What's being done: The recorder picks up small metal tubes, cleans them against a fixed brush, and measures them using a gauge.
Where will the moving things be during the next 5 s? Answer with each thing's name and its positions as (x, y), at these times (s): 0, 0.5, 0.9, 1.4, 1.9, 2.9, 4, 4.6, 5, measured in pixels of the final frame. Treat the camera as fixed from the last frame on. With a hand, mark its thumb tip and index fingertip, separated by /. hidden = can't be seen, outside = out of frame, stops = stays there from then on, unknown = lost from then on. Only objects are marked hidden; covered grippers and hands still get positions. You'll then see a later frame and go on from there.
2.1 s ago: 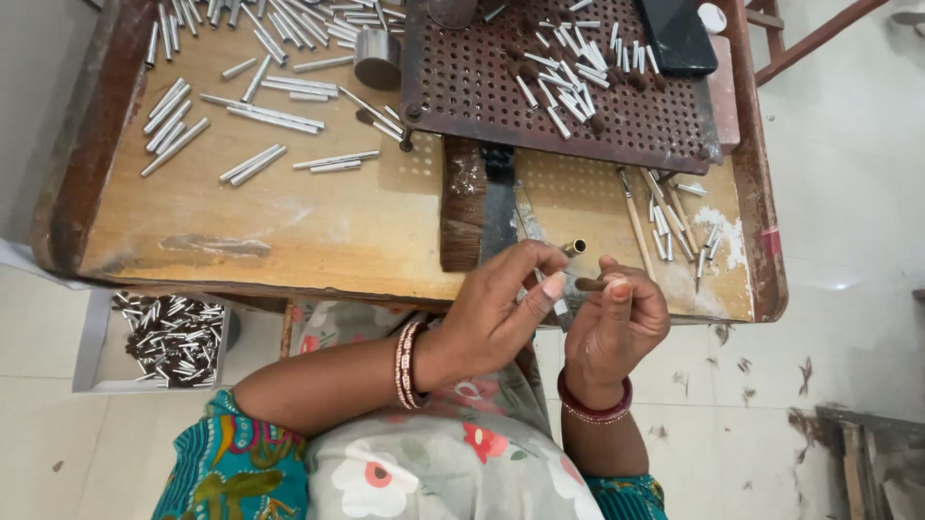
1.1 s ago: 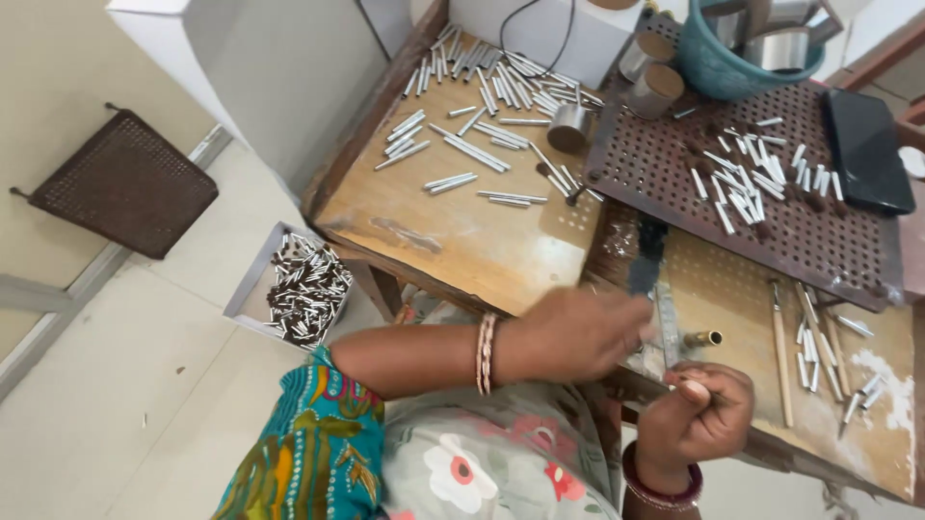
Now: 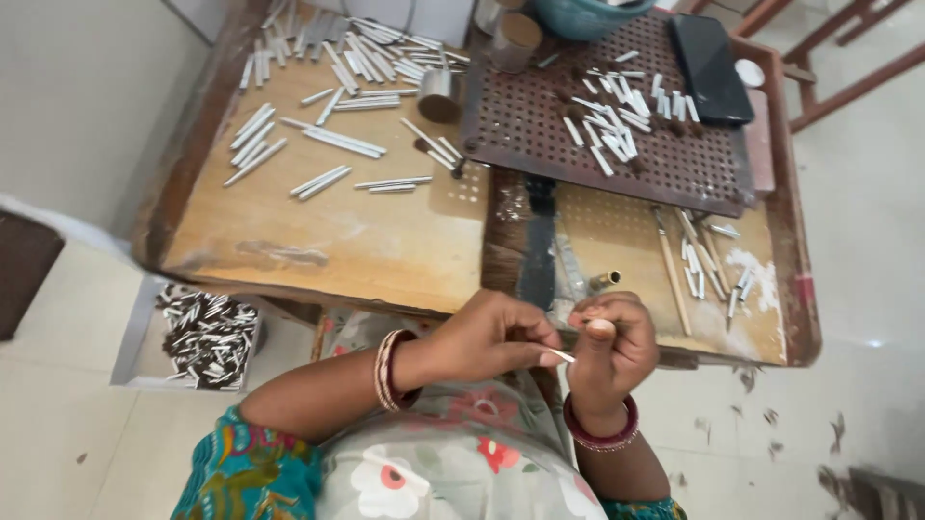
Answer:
brown bristle tuft: hidden (574, 323) hidden hidden hidden hidden (503, 244) hidden hidden
small silver metal tube: (561, 355) (558, 318) (560, 325) (555, 323) (548, 318) (473, 221) (519, 263) (538, 300) (552, 326)
wooden stick with metal tip: (673, 274) (673, 274) (673, 274) (673, 274) (673, 274) (662, 242) (556, 304) (655, 259) (655, 259)
left hand: (551, 360)/(548, 356) (540, 317)/(544, 306) (541, 324)/(547, 311) (539, 325)/(546, 311) (537, 323)/(539, 310) (475, 233)/(470, 230) (513, 266)/(513, 266) (549, 318)/(545, 313) (535, 306)/(547, 301)
right hand: (598, 323)/(597, 315) (594, 323)/(586, 314) (583, 332)/(582, 322) (551, 352)/(574, 316) (557, 390)/(585, 294) (666, 262)/(676, 262) (564, 320)/(575, 314) (546, 333)/(553, 318) (552, 339)/(559, 328)

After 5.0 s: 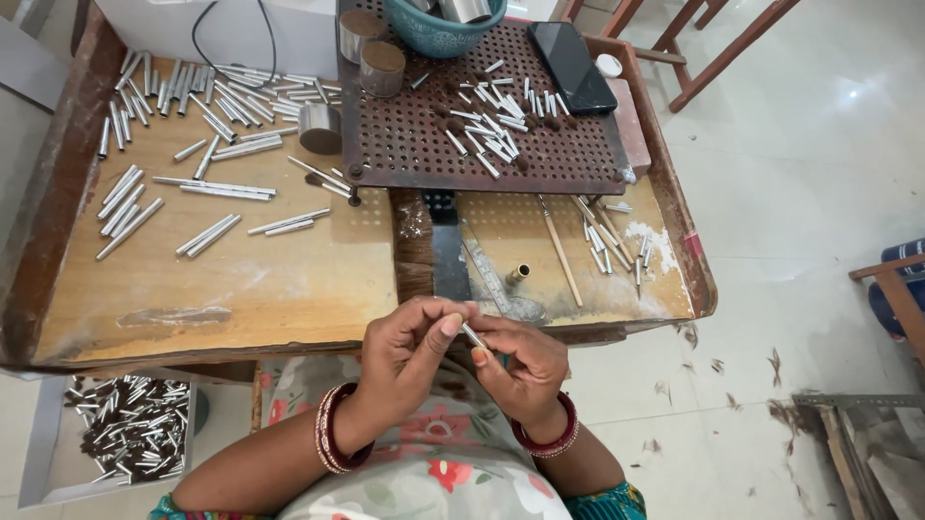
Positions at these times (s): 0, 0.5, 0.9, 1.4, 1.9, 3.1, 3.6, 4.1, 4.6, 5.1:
brown bristle tuft: hidden hidden hidden (452, 314) (467, 317) hidden hidden (536, 228) (525, 233) (517, 230)
small silver metal tube: (473, 337) (467, 342) (466, 343) hidden hidden (456, 365) (507, 377) (544, 238) (534, 241) (527, 239)
left hand: (451, 322)/(463, 314) (452, 319)/(454, 327) (446, 314)/(449, 327) (456, 328)/(446, 334) (473, 341)/(464, 338) (435, 340)/(440, 346) (492, 353)/(492, 353) (386, 298)/(367, 279) (363, 251)/(348, 233) (363, 241)/(349, 229)
right hand: (476, 349)/(480, 336) (473, 359)/(480, 348) (474, 360)/(477, 352) (463, 397)/(463, 388) (475, 354)/(477, 330) (456, 382)/(461, 367) (527, 397)/(542, 357) (551, 250)/(551, 239) (545, 254)/(543, 244) (538, 252)/(535, 242)

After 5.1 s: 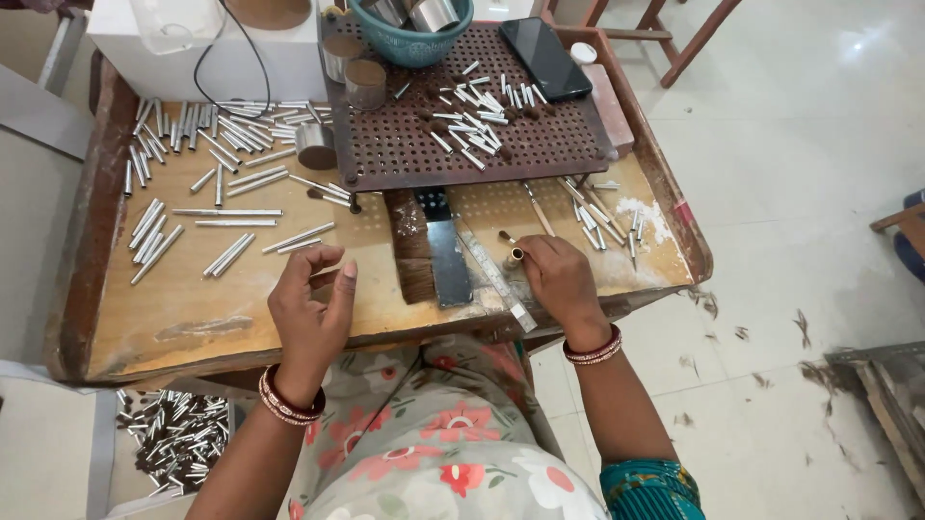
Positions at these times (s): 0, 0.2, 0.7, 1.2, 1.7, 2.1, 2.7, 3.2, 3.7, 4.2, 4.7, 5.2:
brown bristle tuft: (503, 235) (505, 232) (482, 286) (505, 303) (527, 320) (489, 336) hidden hidden hidden (480, 325) (492, 321) (500, 344)
small silver metal tube: (513, 243) (515, 239) (505, 294) hidden hidden hidden hidden hidden hidden hidden (489, 270) (489, 270)
left hand: (349, 266)/(336, 257) (345, 266)/(333, 256) (444, 283)/(444, 254) (453, 317)/(445, 323) (267, 343)/(289, 371) (470, 355)/(482, 324) (466, 376)/(474, 376) (478, 386)/(493, 383) (343, 345)/(351, 351) (465, 295)/(482, 305) (458, 301)/(475, 315) (489, 329)/(490, 340)
right hand: (527, 255)/(521, 245) (526, 250)/(523, 242) (509, 298)/(522, 289) (463, 317)/(467, 307) (539, 320)/(547, 319) (503, 355)/(492, 359) (488, 399)/(464, 405) (511, 411)/(490, 438) (462, 486)/(489, 509) (476, 344)/(501, 298) (506, 319)/(510, 311) (521, 334)/(520, 323)

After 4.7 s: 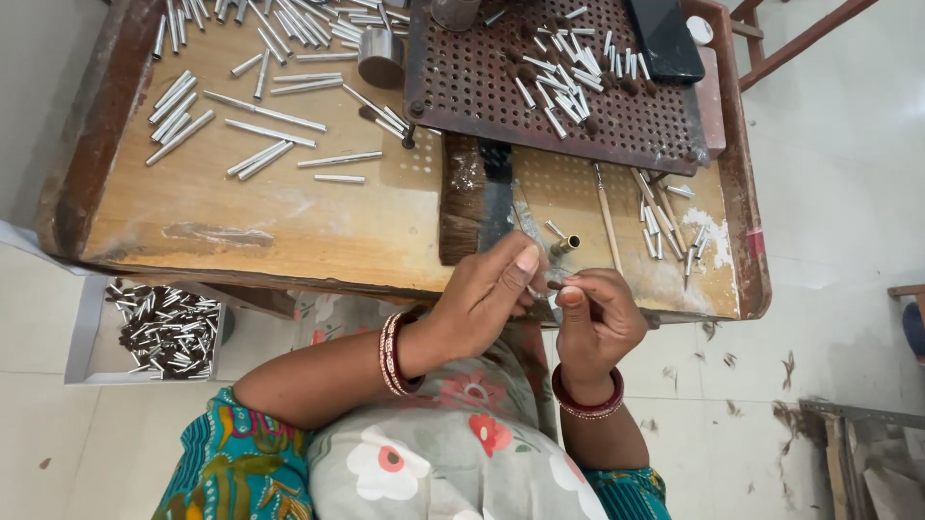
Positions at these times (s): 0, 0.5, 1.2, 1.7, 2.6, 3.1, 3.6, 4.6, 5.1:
brown bristle tuft: (556, 285) (555, 312) hidden hidden (589, 226) stops
left hand: (529, 253)/(537, 274) (556, 292)/(547, 304) (573, 293)/(559, 304) (558, 252)/(590, 184) (461, 260)/(443, 257) unknown
right hand: (566, 287)/(568, 279) (574, 306)/(573, 294) (577, 306)/(580, 293) (591, 235)/(590, 236) (597, 281)/(642, 230) unknown

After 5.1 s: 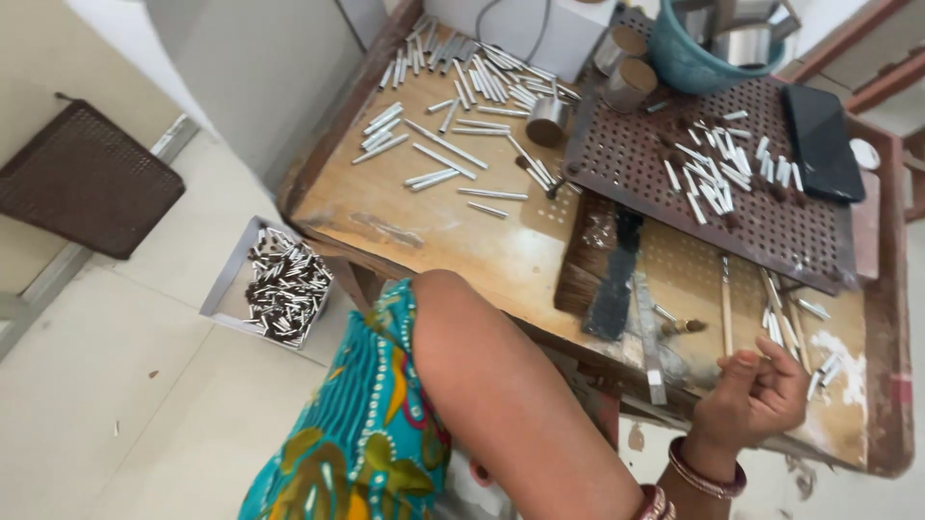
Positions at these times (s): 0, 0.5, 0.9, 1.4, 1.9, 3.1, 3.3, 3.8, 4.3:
brown bristle tuft: (695, 326) (695, 326) (691, 363) (699, 371) (695, 357) (696, 369) (696, 371) (676, 384) hidden
small brass cylinder cup: (675, 328) (675, 328) (689, 364) (697, 369) (693, 355) (682, 351) stops
right hand: (750, 349)/(759, 347) (746, 363)/(756, 358) (671, 363)/(693, 353) (665, 359)/(683, 359) (661, 357)/(685, 360) (691, 349)/(698, 353) (721, 380)/(712, 375) (689, 407)/(686, 387) (653, 385)/(657, 387)

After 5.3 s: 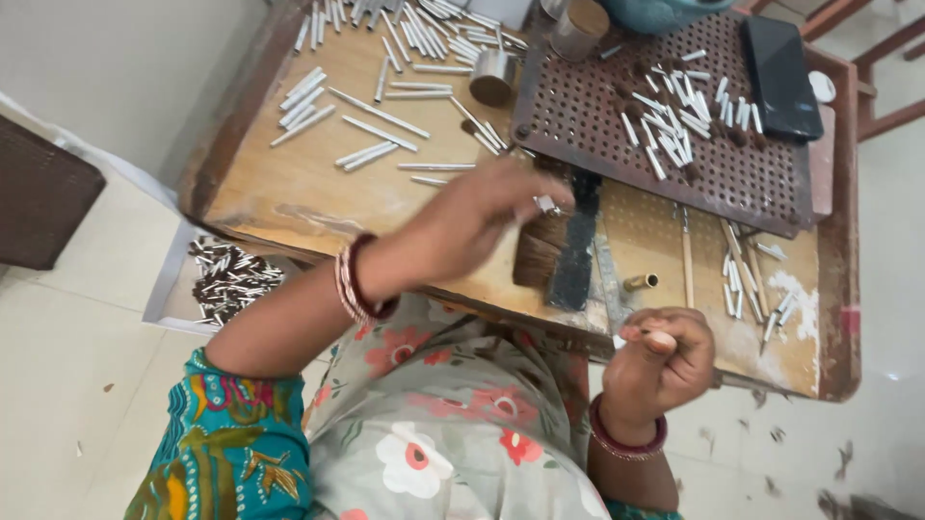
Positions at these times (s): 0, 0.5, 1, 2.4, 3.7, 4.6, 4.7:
small silver metal tube: (546, 204) (592, 321) (564, 301) hidden hidden hidden hidden
left hand: (515, 207)/(540, 183) (570, 327)/(579, 311) (526, 297)/(541, 290) (569, 324)/(581, 309) (564, 339)/(581, 325) (569, 347)/(582, 333) (568, 349)/(580, 339)
right hand: (659, 342)/(659, 330) (640, 338)/(626, 324) (652, 335)/(642, 323) (635, 339)/(622, 326) (579, 341)/(604, 327) (576, 419)/(619, 321) (583, 399)/(612, 321)

